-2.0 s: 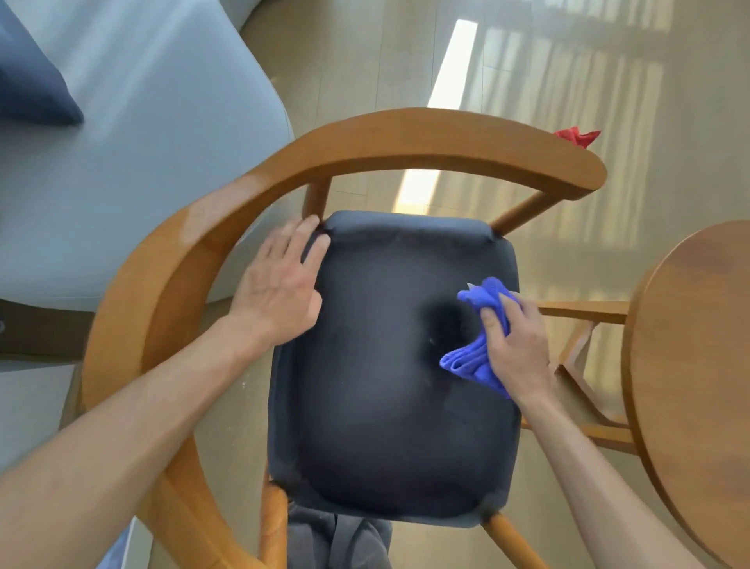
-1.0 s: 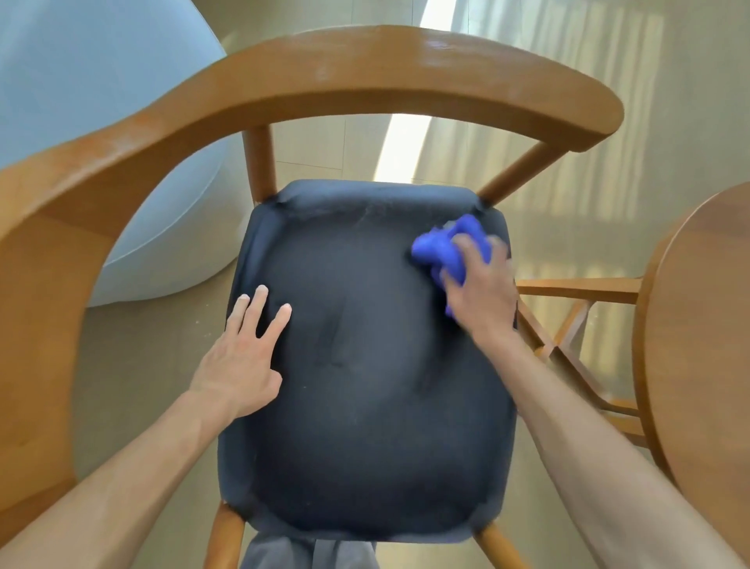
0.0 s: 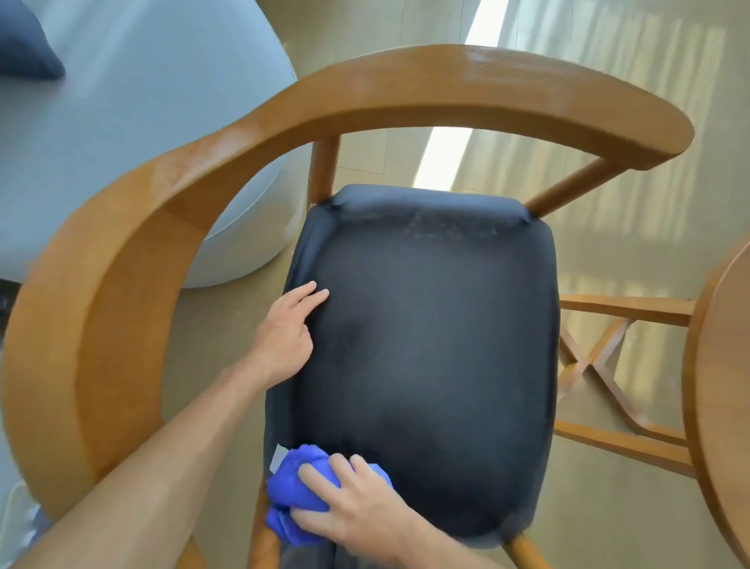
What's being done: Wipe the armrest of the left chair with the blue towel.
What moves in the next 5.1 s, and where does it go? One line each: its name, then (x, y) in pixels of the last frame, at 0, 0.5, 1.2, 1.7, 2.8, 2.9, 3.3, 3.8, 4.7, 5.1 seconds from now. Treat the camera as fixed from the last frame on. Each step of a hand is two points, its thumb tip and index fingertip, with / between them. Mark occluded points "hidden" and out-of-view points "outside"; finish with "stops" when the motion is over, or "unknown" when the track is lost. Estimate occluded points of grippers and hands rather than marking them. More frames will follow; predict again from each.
blue towel: (309, 490) (358, 379) (373, 385) (319, 351) (544, 558) hidden hidden hidden hidden hidden
left hand: (292, 321)/(323, 286) (296, 337)/(319, 296) (377, 423)/(406, 377) (328, 389)/(316, 337) (664, 431)/(498, 361) unknown
right hand: (334, 495)/(317, 507) (391, 406)/(365, 381) (466, 368)/(483, 334) (465, 367)/(482, 334) (646, 507)/(647, 357) unknown

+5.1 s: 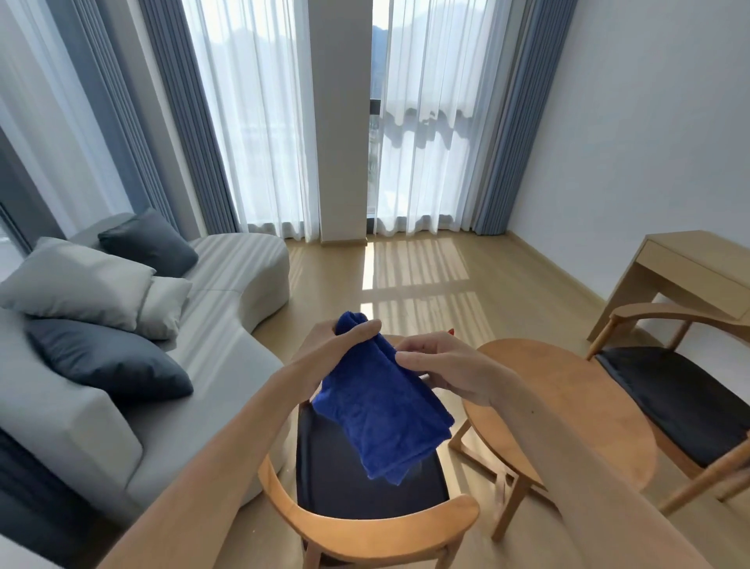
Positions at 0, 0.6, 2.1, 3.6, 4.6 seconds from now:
blue towel: (380, 401) (397, 376) (404, 390) (356, 401) (391, 395)
left hand: (385, 327)/(376, 341) (329, 341)/(351, 346) (418, 345)/(412, 360) (258, 296)/(275, 313) (358, 294)/(360, 299)
right hand: (395, 356)/(385, 369) (438, 316)/(432, 335) (442, 349)/(434, 324) (467, 338)/(454, 339) (428, 309)/(423, 309)

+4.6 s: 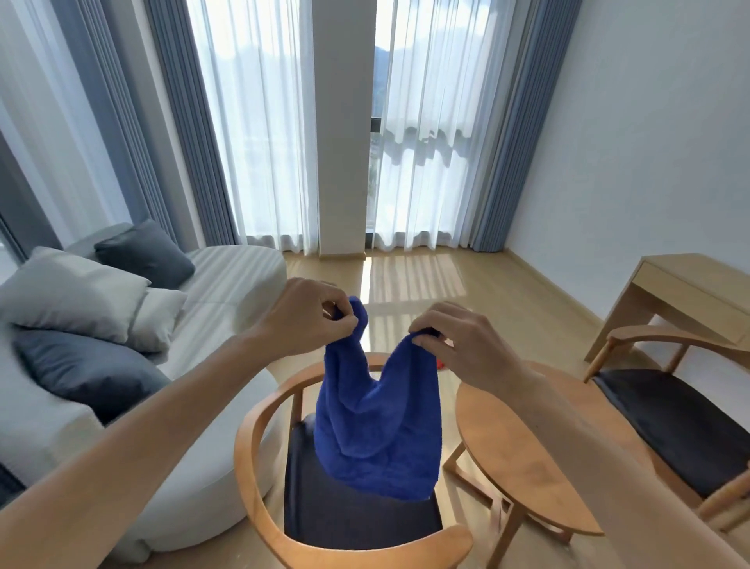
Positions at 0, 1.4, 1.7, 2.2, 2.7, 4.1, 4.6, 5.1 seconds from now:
blue towel: (380, 425) (387, 403) (398, 419) (389, 396) (389, 402) (379, 390) (395, 415) (392, 396)
left hand: (349, 318)/(351, 323) (353, 345)/(339, 363) (321, 346)/(325, 348) (318, 324)/(332, 331) (319, 324)/(341, 337) (384, 321)/(378, 306) (372, 400)/(385, 390) (351, 372)/(369, 379)
right hand: (420, 335)/(415, 334) (412, 348)/(407, 349) (428, 342)/(426, 348) (440, 323)/(436, 330) (443, 330)/(435, 336) (429, 335)/(416, 300) (400, 322)/(396, 321) (461, 328)/(454, 325)

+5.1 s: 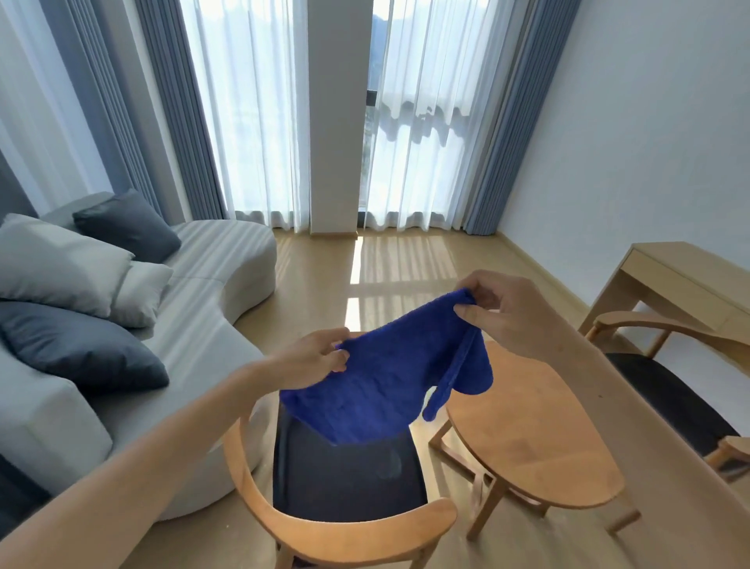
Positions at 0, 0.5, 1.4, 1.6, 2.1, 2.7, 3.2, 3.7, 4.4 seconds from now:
blue towel: (387, 375) (376, 369) (355, 397) (353, 390) (370, 348) (383, 376) (408, 366) (413, 363) (377, 412)
left hand: (344, 350)/(363, 359) (335, 329)/(327, 330) (340, 324)/(331, 320) (336, 316)/(327, 316) (332, 318)/(310, 307) (378, 324)/(371, 336) (402, 350)/(399, 314) (403, 341)/(400, 319) (330, 424)/(328, 405)
right hand: (459, 308)/(453, 305) (449, 357)/(438, 356) (426, 384)/(430, 380) (422, 394)/(423, 391) (437, 336)/(412, 312) (388, 330)/(386, 336) (423, 344)/(414, 314) (419, 369)/(414, 339) (397, 416)/(391, 411)

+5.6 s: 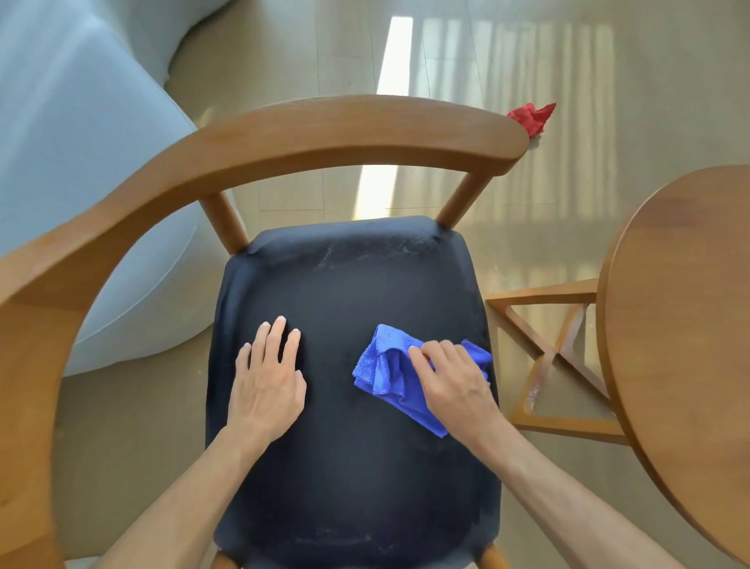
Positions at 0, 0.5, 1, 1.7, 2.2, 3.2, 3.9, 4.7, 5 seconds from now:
blue towel: (410, 375) (412, 363) (411, 366) (439, 250) (394, 334) outside (279, 388) (361, 257) (402, 269)
left hand: (287, 387)/(286, 346) (307, 367)/(298, 337) (313, 369)/(300, 330) (313, 369)/(300, 329) (312, 367)/(303, 329) (243, 391)/(265, 348) (294, 375)/(250, 354) (383, 258)/(375, 222) (405, 276)/(415, 247)
right hand: (442, 357)/(428, 358) (396, 384)/(415, 348) (401, 371)/(399, 340) (430, 245)/(438, 212) (398, 332)/(375, 318) outside (330, 373)/(326, 337) (382, 362)/(389, 327) (386, 359)/(391, 327)

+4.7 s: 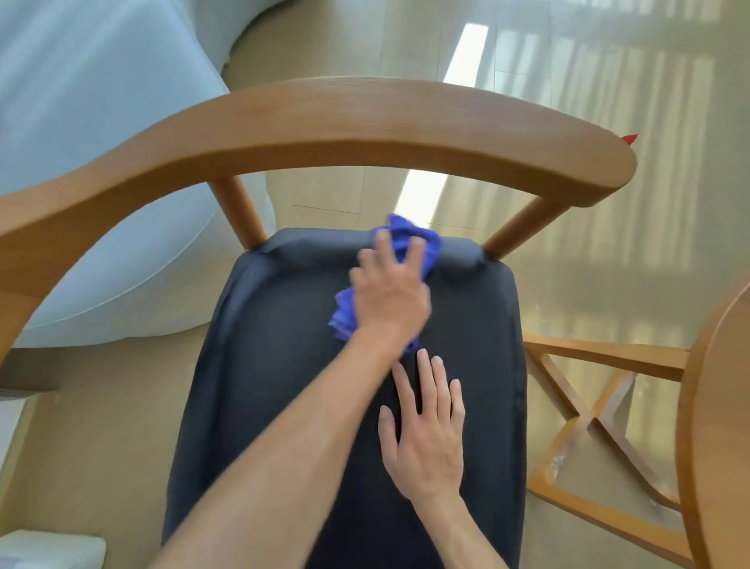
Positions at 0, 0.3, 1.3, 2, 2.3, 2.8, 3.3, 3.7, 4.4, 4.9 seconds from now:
blue towel: (387, 276) (433, 299) (240, 430) (241, 470) outside outside outside (514, 378) (406, 283) (465, 292)
left hand: (412, 281)/(410, 238) (435, 307)/(452, 274) (250, 424)/(232, 384) (244, 349)/(261, 311) (266, 380)/(277, 318) (263, 384)/(275, 320) (265, 388)/(271, 322) (316, 408)/(314, 350) (348, 425)/(332, 362) (274, 419)/(256, 368)
right hand: (389, 404)/(405, 364) (396, 402)/(408, 364) (394, 403)/(408, 367) (223, 514)/(204, 463) outside outside outside (515, 383)/(509, 338) (386, 281)/(397, 235) (448, 295)/(460, 254)

